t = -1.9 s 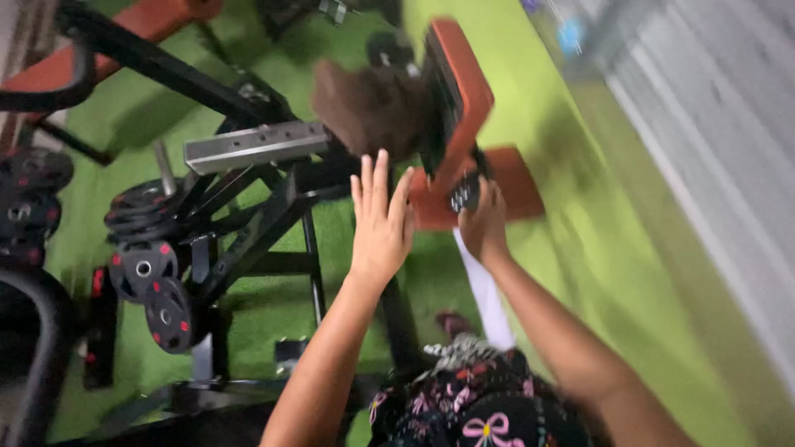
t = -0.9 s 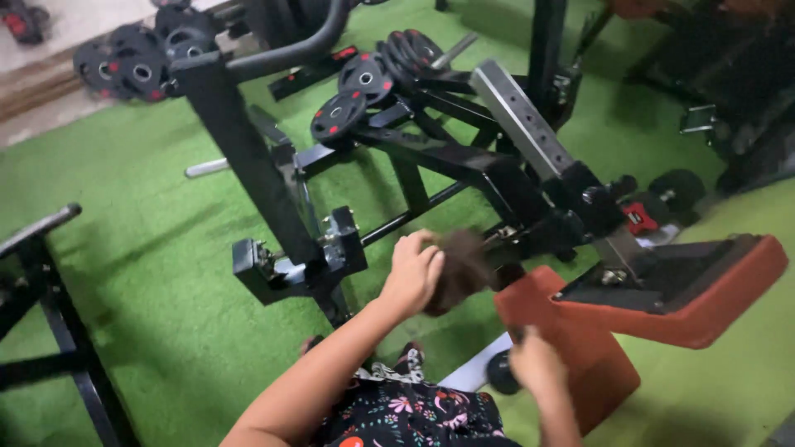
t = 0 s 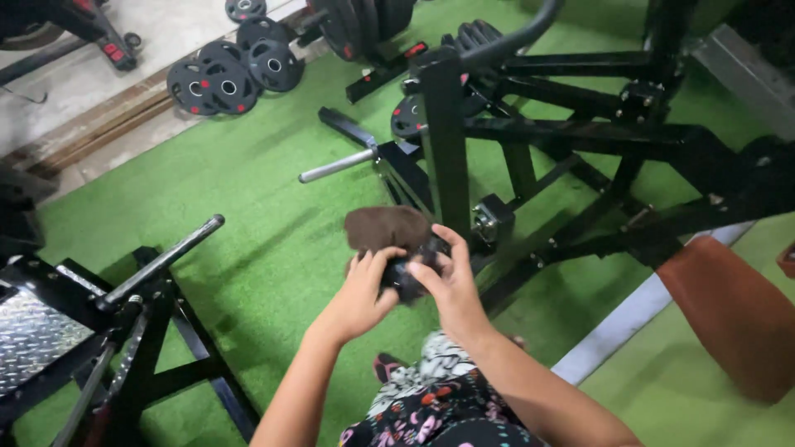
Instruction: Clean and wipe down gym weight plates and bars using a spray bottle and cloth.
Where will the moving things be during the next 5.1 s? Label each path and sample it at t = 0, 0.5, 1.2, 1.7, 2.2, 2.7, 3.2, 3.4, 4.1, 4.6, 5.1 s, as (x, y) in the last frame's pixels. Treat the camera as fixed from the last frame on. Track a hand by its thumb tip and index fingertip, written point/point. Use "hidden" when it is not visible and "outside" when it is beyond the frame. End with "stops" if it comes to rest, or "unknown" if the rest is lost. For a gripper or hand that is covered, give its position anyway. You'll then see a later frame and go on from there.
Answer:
brown cloth: (386, 228) (257, 158) (240, 71) (278, 39) outside outside outside outside outside outside outside
black spray bottle: (410, 276) (244, 213) (193, 105) (162, 44) outside outside outside outside outside outside outside
left hand: (393, 292)/(398, 252) (266, 228)/(256, 198) (200, 118)/(199, 92) (175, 51)/(182, 26) outside outside outside outside outside outside outside
right hand: (416, 269)/(435, 230) (254, 210)/(247, 168) (255, 75)/(259, 76) (267, 19)/(280, 18) outside outside outside outside outside outside outside

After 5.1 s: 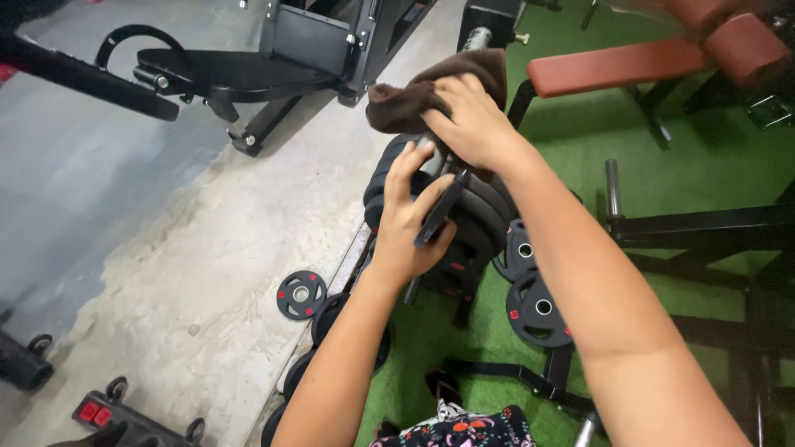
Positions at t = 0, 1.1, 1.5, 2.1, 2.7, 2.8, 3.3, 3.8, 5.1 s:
brown cloth: (437, 97) (504, 238) (565, 329) (570, 309) (662, 203) (674, 147) (489, 38) (474, 27) (534, 39)
black spray bottle: (437, 221) (447, 243) (472, 315) (547, 338) (572, 188) (581, 154) (536, 128) (533, 137) (543, 101)
left hand: (446, 227)/(452, 179) (453, 242)/(461, 205) (482, 316)/(492, 278) (559, 346)/(558, 315) (589, 200)/(585, 176) (588, 169)/(572, 132) (539, 151)/(488, 85) (526, 158)/(488, 89) (551, 115)/(506, 70)
right hand: (429, 115)/(430, 89) (520, 211)/(507, 200) (615, 304)/(573, 275) (589, 294)/(564, 289) (714, 175)/(644, 159) (724, 122)/(664, 103) (494, 59)/(488, 18) (479, 25)/(488, 6) (532, 31)/(511, 27)

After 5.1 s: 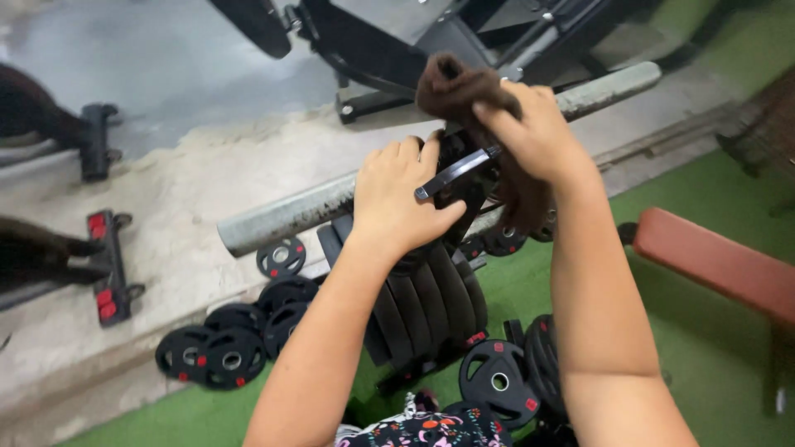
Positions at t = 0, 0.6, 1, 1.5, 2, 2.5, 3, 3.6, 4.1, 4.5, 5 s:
brown cloth: (487, 124) (502, 147) (549, 252) (595, 273) (662, 208) (577, 127) (623, 110) (589, 134) (601, 128) (606, 131) (623, 106)
black spray bottle: (457, 186) (452, 184) (487, 251) (508, 277) (517, 231) (525, 216) (520, 211) (560, 206) (554, 219) (541, 217) (533, 231)
left hand: (459, 205)/(434, 135) (456, 195)/(448, 125) (486, 261)/(514, 223) (507, 289)/(536, 256) (527, 241)/(552, 186) (535, 226)/(560, 142) (528, 226)/(545, 156) (564, 225)/(575, 137) (561, 241)/(575, 149) (546, 236)/(563, 151) (539, 246)/(554, 158)
right hand: (483, 113)/(471, 100) (509, 129)/(507, 113) (604, 239)/(573, 202) (617, 293)/(590, 245) (717, 214)/(682, 169) (539, 143)/(563, 110) (636, 75)/(636, 75) (587, 154)/(605, 128) (560, 127)/(563, 115) (574, 98)/(592, 110) (638, 81)/(636, 84)

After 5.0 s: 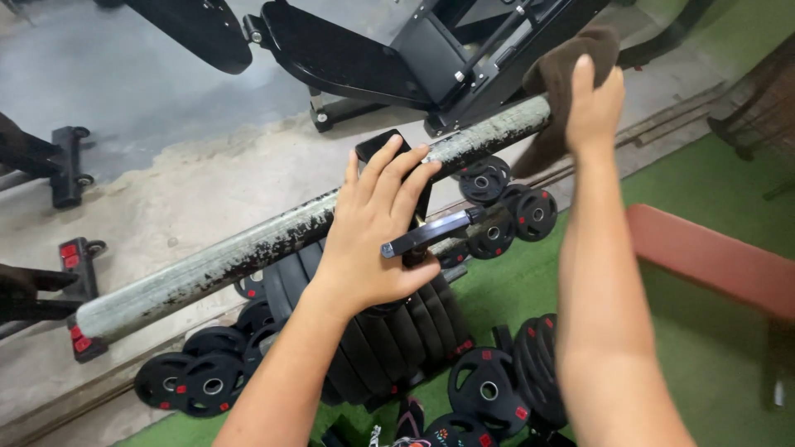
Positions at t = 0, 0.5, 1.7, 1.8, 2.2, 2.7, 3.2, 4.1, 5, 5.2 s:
brown cloth: (565, 89) (488, 244) (416, 293) (409, 273) (390, 236) (390, 297) (380, 264) (387, 282) (374, 272) (380, 298)
black spray bottle: (420, 248) (422, 257) (307, 364) (310, 361) (328, 389) (322, 373) (319, 373) (358, 368) (336, 369) (331, 373)
left hand: (435, 263)/(435, 163) (427, 271)/(454, 202) (313, 365)/(316, 335) (318, 364)/(319, 336) (337, 396)/(332, 352) (328, 372)/(319, 340) (327, 377)/(318, 330) (360, 377)/(344, 301) (341, 378)/(344, 323) (336, 380)/(344, 348)
right hand: (577, 60)/(580, 62) (510, 228)/(497, 209) (372, 302)/(381, 270) (371, 270)/(374, 235) (333, 209)/(340, 187) (357, 346)/(337, 308) (315, 265)/(319, 246) (371, 304)/(365, 264) (348, 284)/(347, 248) (362, 327)/(353, 292)

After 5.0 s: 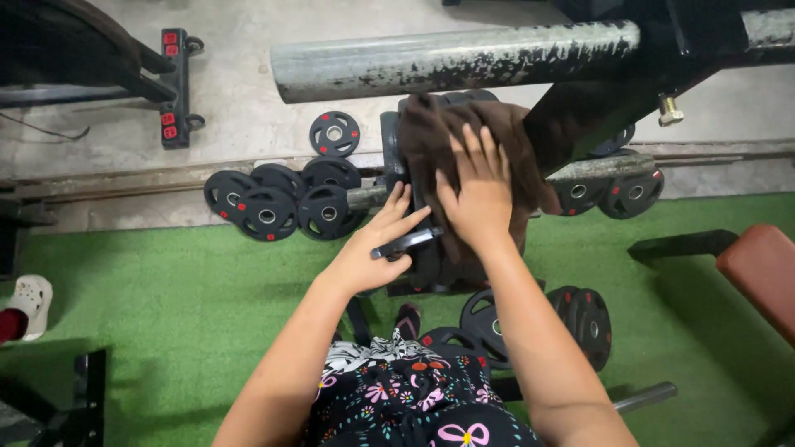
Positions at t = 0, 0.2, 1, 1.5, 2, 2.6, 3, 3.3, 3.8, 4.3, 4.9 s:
brown cloth: (472, 171) (469, 199) (501, 196) (519, 241) (517, 253) (494, 254) (476, 254) (570, 206) (502, 152) (479, 140) (490, 211)
black spray bottle: (404, 248) (396, 251) (446, 240) (455, 243) (450, 248) (450, 240) (447, 229) (403, 236) (375, 265) (373, 281) (375, 272)
left hand: (404, 258)/(427, 210) (398, 259)/(417, 233) (437, 252)/(458, 217) (446, 256)/(480, 217) (447, 257)/(483, 217) (447, 248)/(482, 204) (446, 239)/(477, 202) (412, 245)/(432, 206) (383, 267)/(394, 234) (383, 281)/(388, 250) (384, 278)/(399, 249)
right hand: (440, 174)/(453, 136) (440, 221)/(446, 183) (477, 195)/(495, 164) (547, 223)/(536, 214) (566, 232)/(538, 210) (521, 231)/(498, 201) (518, 234)/(492, 220) (578, 224)/(570, 199) (450, 165)/(448, 132) (436, 146)/(433, 112) (479, 242)/(478, 219)

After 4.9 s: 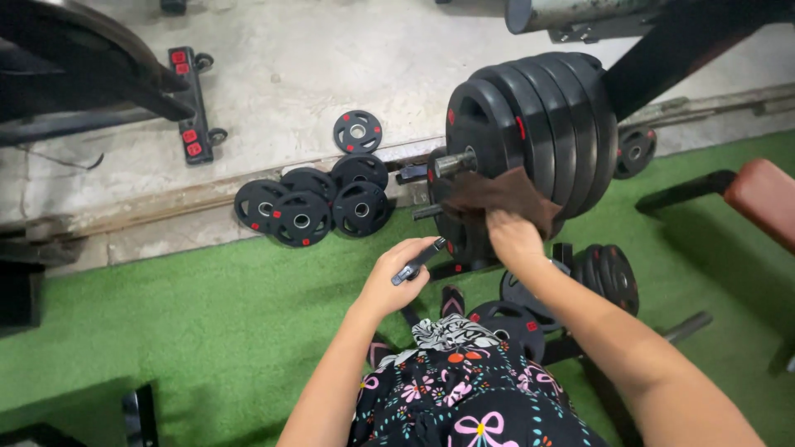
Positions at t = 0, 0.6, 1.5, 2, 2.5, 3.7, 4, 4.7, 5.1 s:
brown cloth: (503, 199) (495, 139) (505, 185) (483, 118) (501, 143) (500, 197) (475, 177) (528, 175) (525, 126)
black spray bottle: (415, 266) (419, 263) (417, 233) (423, 227) (412, 209) (413, 198) (410, 196) (453, 180) (460, 185)
left hand: (424, 271)/(437, 239) (428, 267)/(440, 235) (426, 235)/(429, 194) (430, 237)/(433, 194) (414, 218)/(425, 188) (412, 210)/(426, 179) (410, 208)/(427, 177) (451, 191)/(477, 133) (456, 199)/(486, 144)
right hand: (496, 230)/(492, 208) (458, 161)/(466, 116) (465, 160)/(464, 134) (463, 152)/(450, 126) (462, 177)/(467, 137) (485, 173)/(494, 164) (464, 167)/(470, 139) (510, 191)/(516, 141) (502, 117)/(514, 108)

